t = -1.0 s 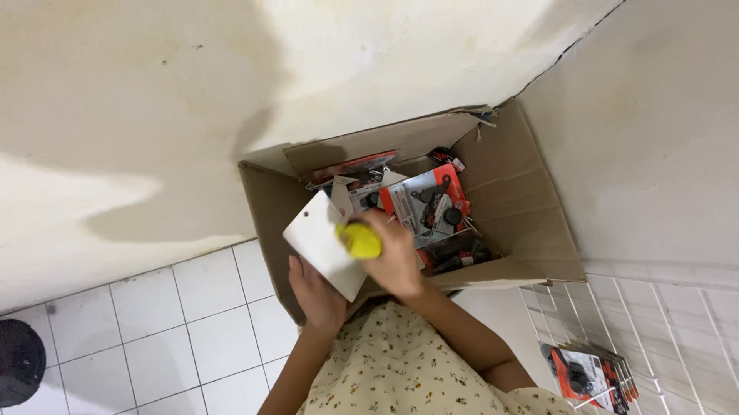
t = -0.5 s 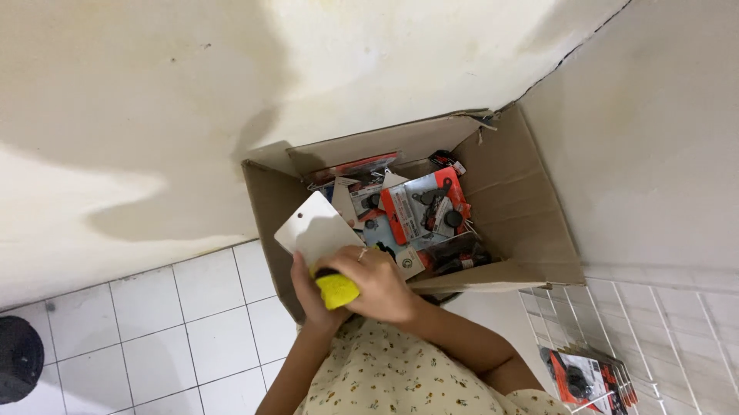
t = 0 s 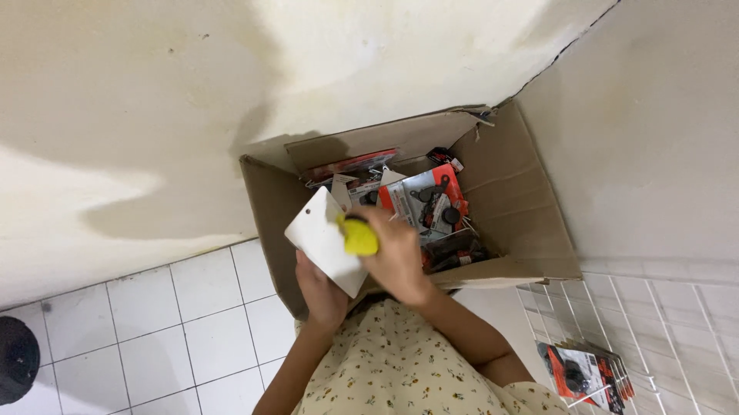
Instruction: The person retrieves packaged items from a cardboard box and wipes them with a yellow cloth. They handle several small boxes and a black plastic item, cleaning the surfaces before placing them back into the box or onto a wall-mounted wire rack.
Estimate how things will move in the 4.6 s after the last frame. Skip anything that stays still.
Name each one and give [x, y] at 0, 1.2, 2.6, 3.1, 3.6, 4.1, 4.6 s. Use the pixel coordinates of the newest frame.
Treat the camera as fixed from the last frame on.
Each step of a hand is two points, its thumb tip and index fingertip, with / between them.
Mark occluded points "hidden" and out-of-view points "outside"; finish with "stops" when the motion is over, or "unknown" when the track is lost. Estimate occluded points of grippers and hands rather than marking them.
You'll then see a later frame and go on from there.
white rectangular card with hang hole: [329, 244] [298, 232] [328, 236] [338, 232] [331, 220] [361, 254] [352, 263]
yellow cloth: [358, 236] [364, 277] [375, 266] [346, 283] [342, 259] [360, 220] [352, 241]
left hand: [296, 248]/[321, 223] [255, 242]/[284, 198] [299, 234]/[332, 213] [307, 236]/[337, 216] [314, 234]/[341, 226] [342, 247]/[359, 230] [331, 247]/[347, 228]
right hand: [344, 245]/[345, 223] [347, 271]/[352, 257] [364, 251]/[369, 239] [344, 256]/[347, 240] [338, 232]/[344, 216] [336, 223]/[345, 206] [341, 222]/[347, 208]

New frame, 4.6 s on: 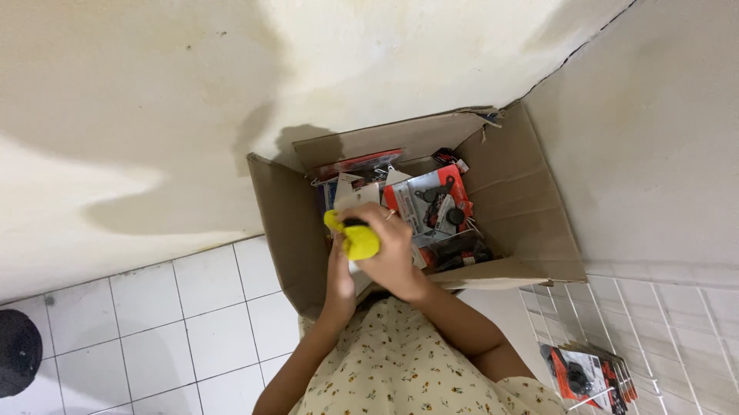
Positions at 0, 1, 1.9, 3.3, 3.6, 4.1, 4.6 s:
white rectangular card with hang hole: [357, 263] [367, 257] [348, 228] [356, 243] [354, 238] [380, 237] [405, 244]
yellow cloth: [358, 240] [385, 219] [352, 280] [381, 243] [417, 244] [439, 284] [447, 312]
left hand: [336, 246]/[352, 228] [336, 244]/[359, 232] [310, 239]/[343, 225] [337, 236]/[358, 227] [355, 243]/[341, 214] [394, 266]/[390, 239] [426, 296]/[425, 294]
right hand: [348, 220]/[353, 206] [364, 216]/[375, 202] [341, 252]/[346, 242] [365, 255]/[372, 234] [410, 242]/[430, 208] [459, 279]/[479, 251] [487, 324]/[511, 314]

